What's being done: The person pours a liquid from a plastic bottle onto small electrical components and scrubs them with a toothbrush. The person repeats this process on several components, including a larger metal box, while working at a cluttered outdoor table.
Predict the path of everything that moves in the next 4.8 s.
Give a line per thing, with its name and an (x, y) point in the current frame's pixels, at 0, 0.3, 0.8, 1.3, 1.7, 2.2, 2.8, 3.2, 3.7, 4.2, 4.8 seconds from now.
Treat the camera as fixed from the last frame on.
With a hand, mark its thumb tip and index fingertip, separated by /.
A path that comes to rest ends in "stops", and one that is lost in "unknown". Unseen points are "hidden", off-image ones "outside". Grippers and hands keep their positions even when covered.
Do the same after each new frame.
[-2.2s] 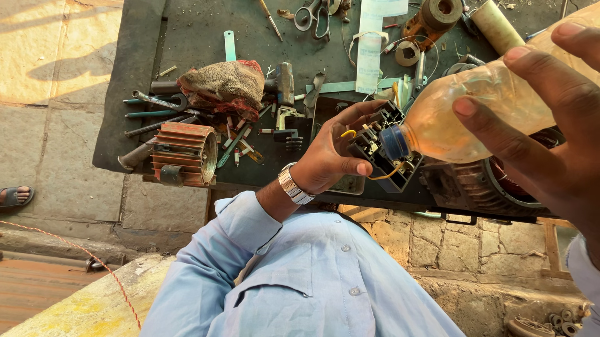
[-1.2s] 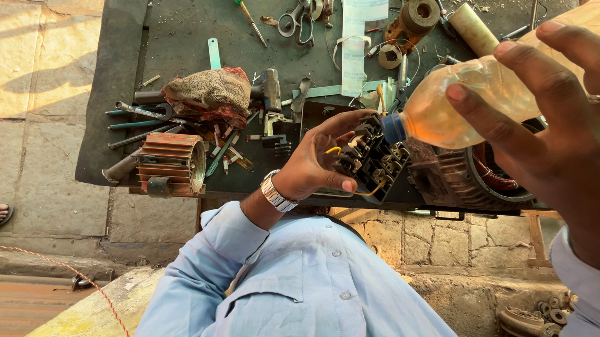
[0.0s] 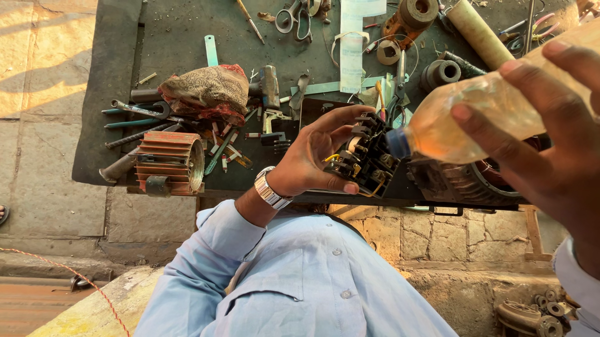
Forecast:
clear plastic bottle with blue cap: (502, 106) (509, 99) (505, 116) (499, 125) (498, 120) (506, 118) (517, 98) (516, 100) (499, 116) (480, 137) (485, 122)
black electrical contactor with yellow wires: (367, 155) (369, 156) (367, 152) (366, 148) (366, 146) (365, 146) (365, 156) (366, 161) (352, 157) (349, 155) (352, 162)
left hand: (352, 195)/(366, 108) (352, 196)/(366, 108) (351, 191)/(364, 107) (352, 186)/(361, 103) (348, 186)/(358, 102) (349, 188)/(359, 103) (350, 196)/(365, 112) (351, 201)/(369, 119) (358, 198)/(373, 122) (359, 199)/(367, 121) (362, 204)/(373, 127)
right hand: (484, 127)/(458, 109) (506, 118)/(466, 100) (484, 141)/(459, 120) (479, 146)/(452, 130) (477, 139)/(443, 123) (478, 146)/(451, 121) (503, 124)/(469, 100) (490, 134)/(460, 99) (474, 140)/(441, 121) (457, 169)/(421, 153) (464, 149)/(432, 128)

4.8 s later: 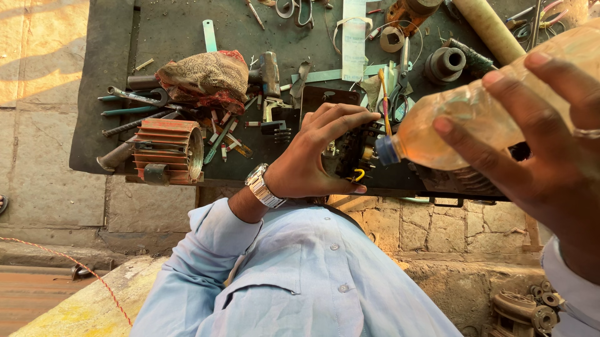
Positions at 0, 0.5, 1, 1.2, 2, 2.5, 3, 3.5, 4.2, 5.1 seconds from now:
clear plastic bottle with blue cap: (493, 110) (501, 98) (501, 96) (504, 95) (487, 114) (490, 97) (490, 105) (474, 112) (429, 35) (302, 25)
black electrical contactor with yellow wires: (353, 152) (353, 159) (354, 159) (355, 160) (360, 156) (364, 159) (357, 151) (339, 132) (332, 132) (323, 121)
yellow and red toothbrush: (385, 101) (385, 101) (385, 101) (385, 101) (385, 101) (385, 101) (385, 101) (385, 101) (385, 101) (384, 82)
left hand: (363, 195)/(376, 116) (361, 199)/(379, 124) (364, 197)/(381, 126) (363, 197)/(381, 127) (366, 192)/(383, 120) (372, 193)/(390, 120) (368, 192)/(380, 115) (345, 141)/(343, 107) (339, 140)/(334, 106) (328, 128)/(322, 97)
right hand: (469, 139)/(437, 116) (484, 118)/(446, 100) (487, 118)/(446, 100) (489, 116)/(449, 98) (467, 141)/(435, 125) (480, 120)/(440, 106) (465, 132)/(438, 110) (452, 136)/(415, 122) (396, 73)/(457, 2) (382, 87)/(394, 78)

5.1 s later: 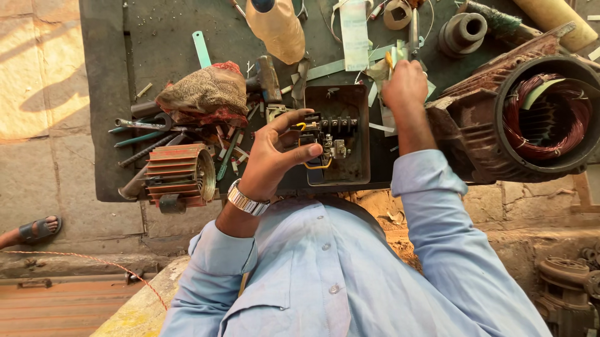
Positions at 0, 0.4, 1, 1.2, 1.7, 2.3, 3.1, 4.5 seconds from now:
black electrical contactor with yellow wires: (314, 140) (312, 139) (332, 138) (330, 137) (331, 140) (336, 141) stops
yellow and red toothbrush: (390, 67) (410, 37) (343, 170) (342, 168) (338, 170) (335, 173) stops
left hand: (318, 150)/(312, 112) (319, 147)/(313, 110) (340, 145)/(329, 107) (340, 145)/(328, 108) (342, 140)/(329, 107) (351, 147)/(334, 109) (355, 145)/(338, 113) (357, 143)/(336, 112)
right hand: (387, 75)/(400, 63) (406, 59)/(405, 51) (354, 181)/(340, 165) (354, 180)/(340, 165) (351, 182)/(336, 168) (347, 185)/(332, 171) stops

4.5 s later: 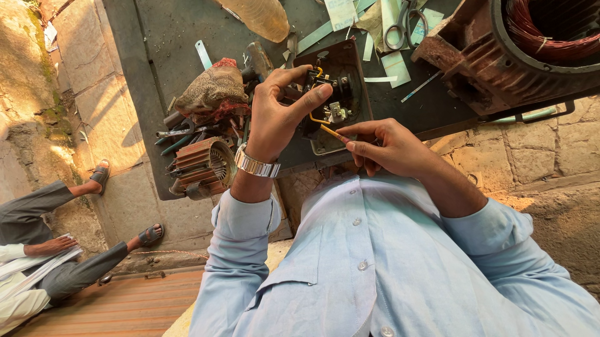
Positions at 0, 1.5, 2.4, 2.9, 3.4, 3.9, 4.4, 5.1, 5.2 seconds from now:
clear plastic bottle with blue cap: (258, 16) (258, 16) (258, 16) (258, 16) (258, 16) (258, 16) (262, 5) outside outside
black electrical contactor with yellow wires: (315, 95) (321, 97) (316, 96) (307, 96) (280, 110) (329, 147) (322, 153) (339, 152) (343, 152)
yellow and red toothbrush: (341, 138) (343, 139) (341, 136) (342, 135) (351, 111) (331, 81) (313, 90) (335, 89) (330, 91)
left hand: (328, 94)/(314, 71) (336, 99)/(318, 68) (330, 95)/(315, 66) (314, 87)/(305, 67) (262, 95)/(289, 80) (310, 129)/(339, 127) (304, 139)/(327, 139) (322, 131)/(349, 135) (327, 130)/(351, 132)
right hand: (350, 145)/(335, 134) (348, 145)/(335, 135) (348, 144)/(336, 135) (349, 144)/(337, 134) (357, 122)/(349, 115) (331, 98)/(333, 96) (272, 19)/outside (391, 4)/outside (397, 2)/outside

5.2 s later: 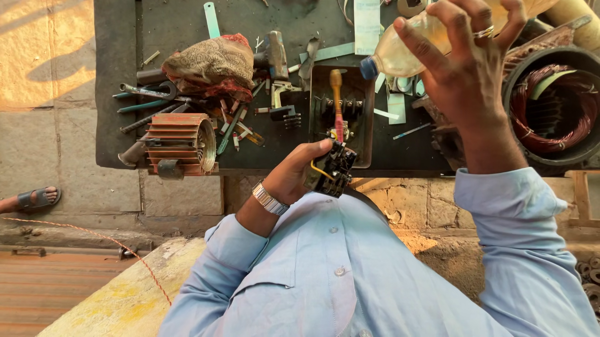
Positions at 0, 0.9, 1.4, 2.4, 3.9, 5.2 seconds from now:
clear plastic bottle with blue cap: (445, 31) (432, 52) (427, 54) (432, 56) (313, 31) (313, 31)
black electrical contactor with yellow wires: (331, 168) (356, 180) (358, 183) (357, 185) (341, 173) (330, 148)
yellow and red toothbrush: (337, 107) (346, 122) (350, 126) (350, 127) (326, 113) (370, 136)
left hand: (324, 143)/(342, 151) (381, 161)/(352, 176) (387, 163)/(356, 175) (385, 167)/(363, 178) (361, 155)/(353, 170) (301, 114)/(350, 118)
right hand: (423, 53)/(401, 32) (406, 68)/(374, 54) (406, 67)/(369, 56) (403, 66)/(369, 59) (316, 22)/outside (379, 140)/(375, 126)

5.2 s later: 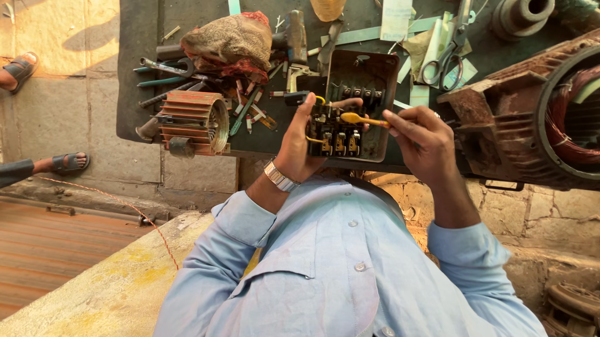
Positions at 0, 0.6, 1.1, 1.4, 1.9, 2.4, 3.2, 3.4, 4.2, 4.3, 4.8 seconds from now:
black electrical contactor with yellow wires: (336, 131) (346, 135) (353, 136) (352, 137) (353, 138) (354, 138) (342, 133) (333, 127) (338, 106) (341, 105) (334, 104)
yellow and red toothbrush: (380, 123) (383, 125) (364, 128) (368, 129) (398, 128) (381, 134) (407, 133) (409, 144) (369, 154) (361, 147) (361, 151)
left hand: (309, 92)/(360, 101) (323, 96)/(367, 102) (330, 99)/(373, 104) (331, 99)/(374, 106) (327, 99)/(371, 103) (329, 101)/(373, 105) (340, 110)/(361, 105) (325, 102)/(346, 93) (308, 87)/(341, 67) (309, 87)/(341, 67) (307, 91)/(328, 66)
right hand: (389, 127)/(386, 112) (387, 124)/(387, 115) (381, 132)/(377, 123) (387, 132)/(381, 125) (402, 127)/(396, 118) (399, 136)/(396, 128) (417, 134)/(419, 126) (415, 143)/(415, 135) (376, 156)/(373, 146) (373, 155)/(372, 145) (375, 160)/(369, 150)

